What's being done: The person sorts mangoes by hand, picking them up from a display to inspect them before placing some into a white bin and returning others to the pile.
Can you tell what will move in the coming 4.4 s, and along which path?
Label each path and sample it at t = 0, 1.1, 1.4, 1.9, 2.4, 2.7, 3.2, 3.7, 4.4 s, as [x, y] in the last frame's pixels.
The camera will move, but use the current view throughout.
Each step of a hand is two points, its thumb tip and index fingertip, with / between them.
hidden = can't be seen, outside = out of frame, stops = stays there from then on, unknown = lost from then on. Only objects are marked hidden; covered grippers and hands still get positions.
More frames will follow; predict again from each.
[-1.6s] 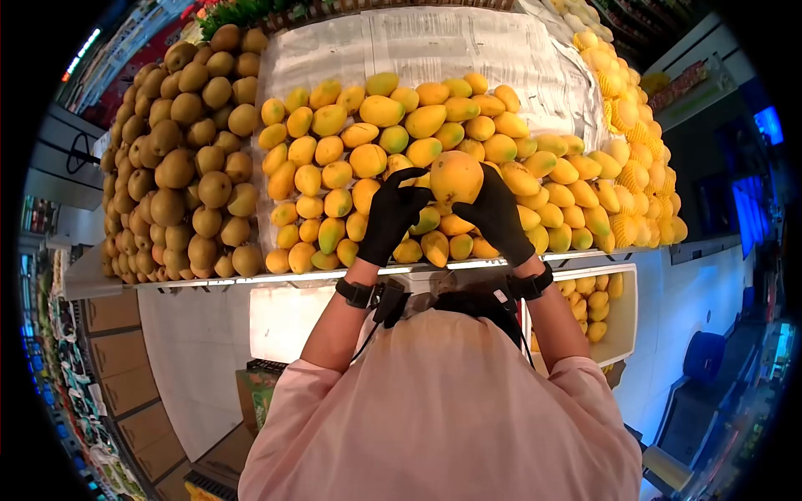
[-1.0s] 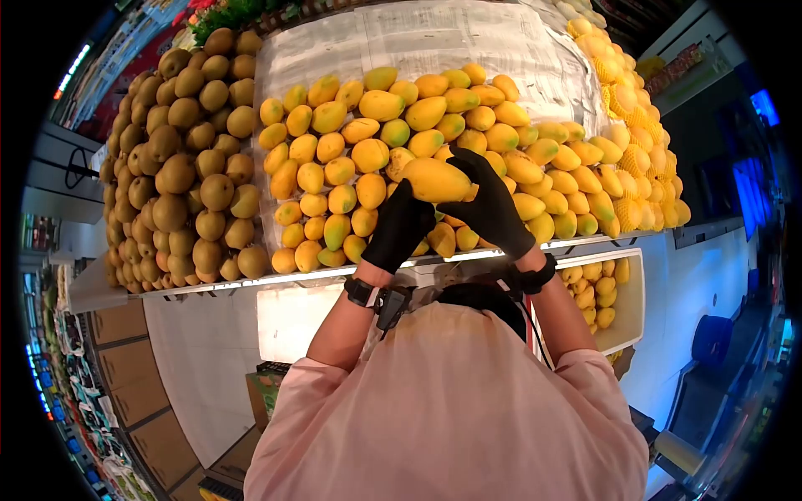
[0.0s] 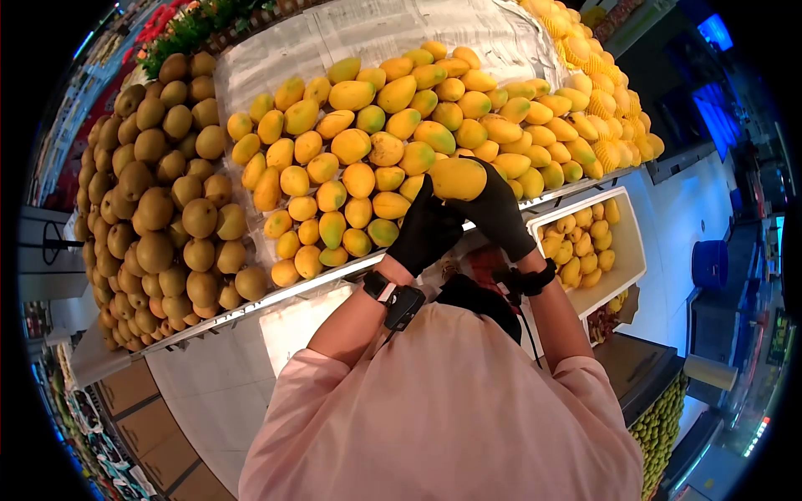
yellow mango: [457, 179] [624, 276] [629, 296] [623, 289] [588, 280] [564, 288] [558, 291] [557, 293] [567, 294]
left hand: [446, 197]/[460, 189] [512, 213]/[511, 223] [527, 216]/[526, 226] [531, 221]/[540, 225] [509, 218]/[519, 215] [495, 241]/[492, 232] [491, 243]/[491, 231] [505, 249]/[501, 244] [500, 224]/[502, 219]
right hand: [449, 200]/[460, 165] [614, 279]/[619, 271] [618, 297]/[626, 291] [624, 284]/[618, 287] [587, 273]/[589, 279] [566, 273]/[568, 279] [560, 275]/[563, 281] [561, 277]/[563, 282] [573, 291]/[576, 288]

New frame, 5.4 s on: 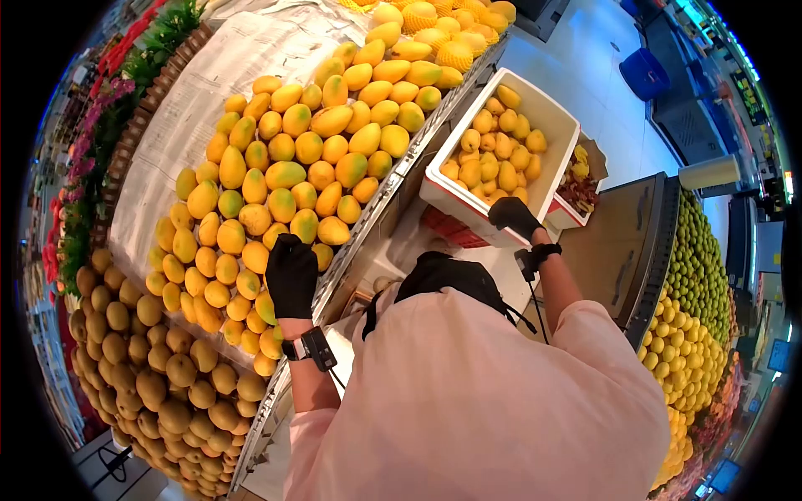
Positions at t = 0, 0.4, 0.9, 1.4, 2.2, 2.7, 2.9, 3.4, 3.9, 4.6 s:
orange-yellow mango: [267, 85] [267, 85] [267, 85] [267, 85] [258, 89] [261, 74] [256, 62] [262, 98] [243, 161] [240, 227]
left hand: [289, 244]/[300, 246] [257, 260]/[264, 266] [245, 248]/[251, 250] [251, 247]/[256, 249] [259, 247]/[266, 247] [252, 243]/[256, 241] [251, 235]/[257, 234] [252, 223]/[262, 225] [247, 211]/[276, 189] [269, 247]/[253, 235]
right hand: [493, 216]/[495, 220] [468, 188]/[466, 191] [411, 111]/[409, 115] [314, 60]/[314, 59] [266, 96]/[256, 88] [265, 83]/[255, 71] [258, 66]/[250, 58] [268, 97]/[251, 98] [259, 181]/[230, 143] [277, 237]/[249, 203]

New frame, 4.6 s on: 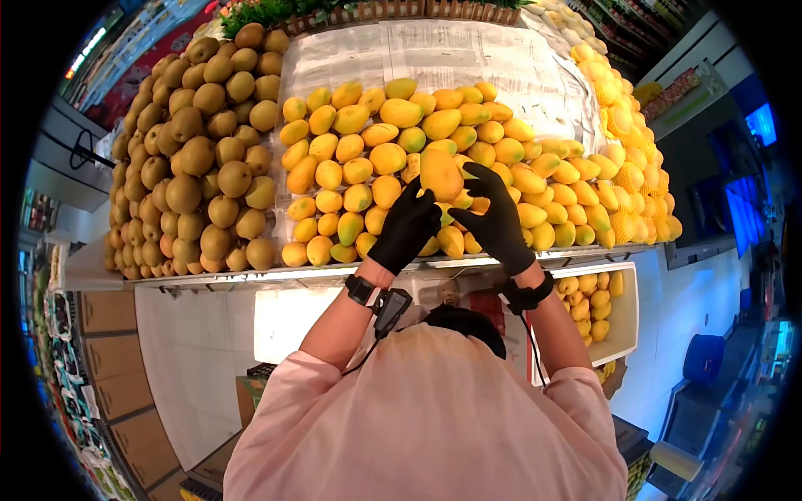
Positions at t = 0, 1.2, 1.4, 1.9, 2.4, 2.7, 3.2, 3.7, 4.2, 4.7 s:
orange-yellow mango: [440, 174] [556, 247] [588, 280] [626, 328] [608, 331] [578, 333] [557, 331] [552, 327] [553, 326] hidden
left hand: [439, 209]/[435, 187] [441, 222]/[445, 211] [461, 226]/[464, 224] [518, 243]/[521, 243] [532, 248]/[533, 253] [530, 254]/[530, 258] [530, 260]/[527, 263] [527, 261]/[523, 264] [499, 247]/[503, 251] [465, 224]/[472, 228]
right hand: [454, 211]/[466, 172] [532, 265]/[539, 245] [579, 296]/[580, 274] [624, 338]/[620, 323] [604, 335]/[605, 327] [568, 332]/[568, 336] [561, 322]/[554, 324] [558, 318]/[551, 322] [587, 330]/[582, 329] [587, 316]/[581, 311]

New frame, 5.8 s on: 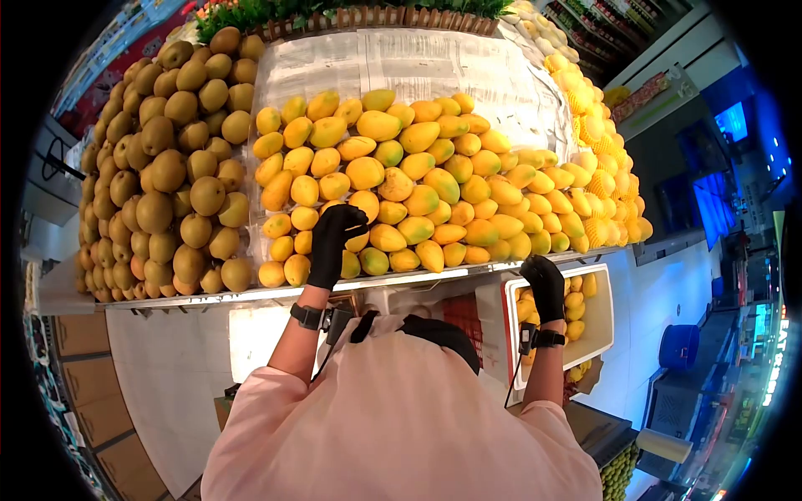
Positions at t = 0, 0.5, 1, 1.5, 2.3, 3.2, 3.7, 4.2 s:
golden yellow mango: [462, 103] [462, 103] [462, 103] [462, 103] [469, 103] [459, 152] [436, 177] [396, 206]
left hand: [341, 213]/[353, 212] [336, 201]/[347, 202] [352, 196]/[360, 198] [359, 209]/[366, 207] [366, 211]/[374, 211] [399, 192]/[401, 186] [438, 195]/[420, 178] [414, 233]/[410, 205]
right hand: [530, 269]/[531, 265] [541, 205]/[536, 203] [518, 118]/[512, 118] [464, 102]/[466, 104] [467, 98]/[471, 103] [470, 155]/[459, 143] [432, 189]/[447, 160] [449, 211]/[445, 193]

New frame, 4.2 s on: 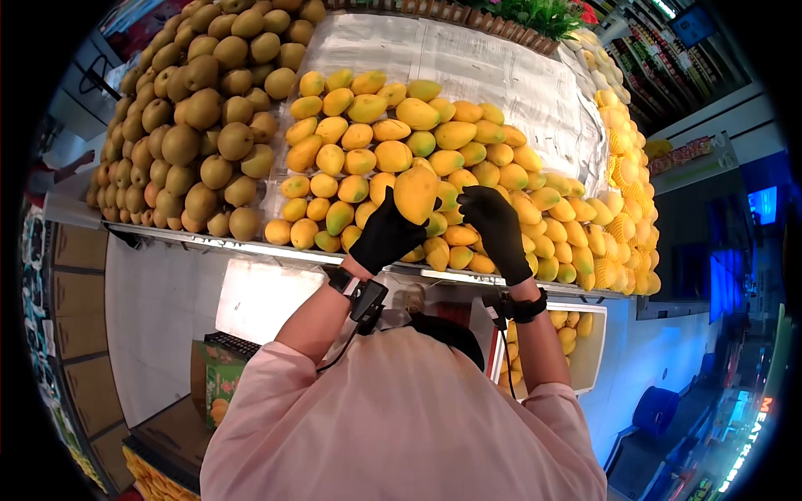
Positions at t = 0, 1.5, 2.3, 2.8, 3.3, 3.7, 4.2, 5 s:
golden yellow mango: [415, 194] [532, 345] [553, 398] [555, 376] [526, 322] [520, 315] [521, 317] [517, 331]
left hand: [425, 224]/[428, 196] [454, 239]/[459, 247] [506, 263]/[509, 271] [498, 255]/[502, 269] [489, 259]/[494, 273] [478, 263]/[485, 275] [476, 260]/[484, 273] [457, 233]/[458, 246]
right hand: [465, 211]/[465, 193] [531, 351]/[536, 341] [557, 398]/[555, 394] [558, 374]/[553, 374] [529, 317]/[523, 326] [523, 310]/[522, 317] [526, 312]/[523, 318] [534, 331]/[529, 337]

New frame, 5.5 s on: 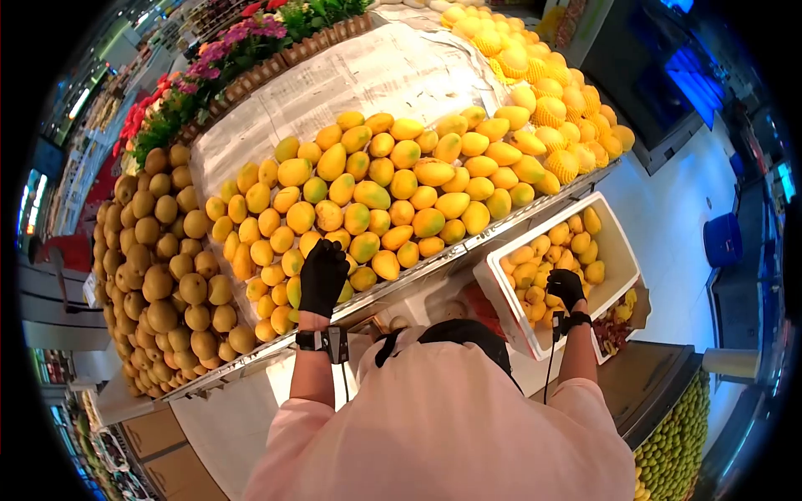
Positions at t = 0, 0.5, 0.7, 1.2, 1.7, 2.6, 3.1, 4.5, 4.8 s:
greenish-yellow mango: [350, 120] [350, 120] [350, 120] [350, 120] [350, 120] [350, 120] [348, 120] [376, 138] [383, 159]
left hand: [321, 244]/[325, 248] [288, 258]/[295, 258] [272, 259]/[277, 263] [241, 291]/[249, 298] [246, 283]/[252, 283] [301, 286]/[307, 289] [305, 296]/[307, 300] [349, 221]/[344, 207] [363, 204]/[362, 189]
right hand: [558, 272]/[552, 272] [534, 261]/[529, 258] [511, 240]/[509, 232] [467, 202]/[465, 192] [437, 152]/[432, 148] [361, 116]/[369, 109] [341, 127]/[350, 126] [392, 142]/[377, 138] [385, 163]/[383, 158]

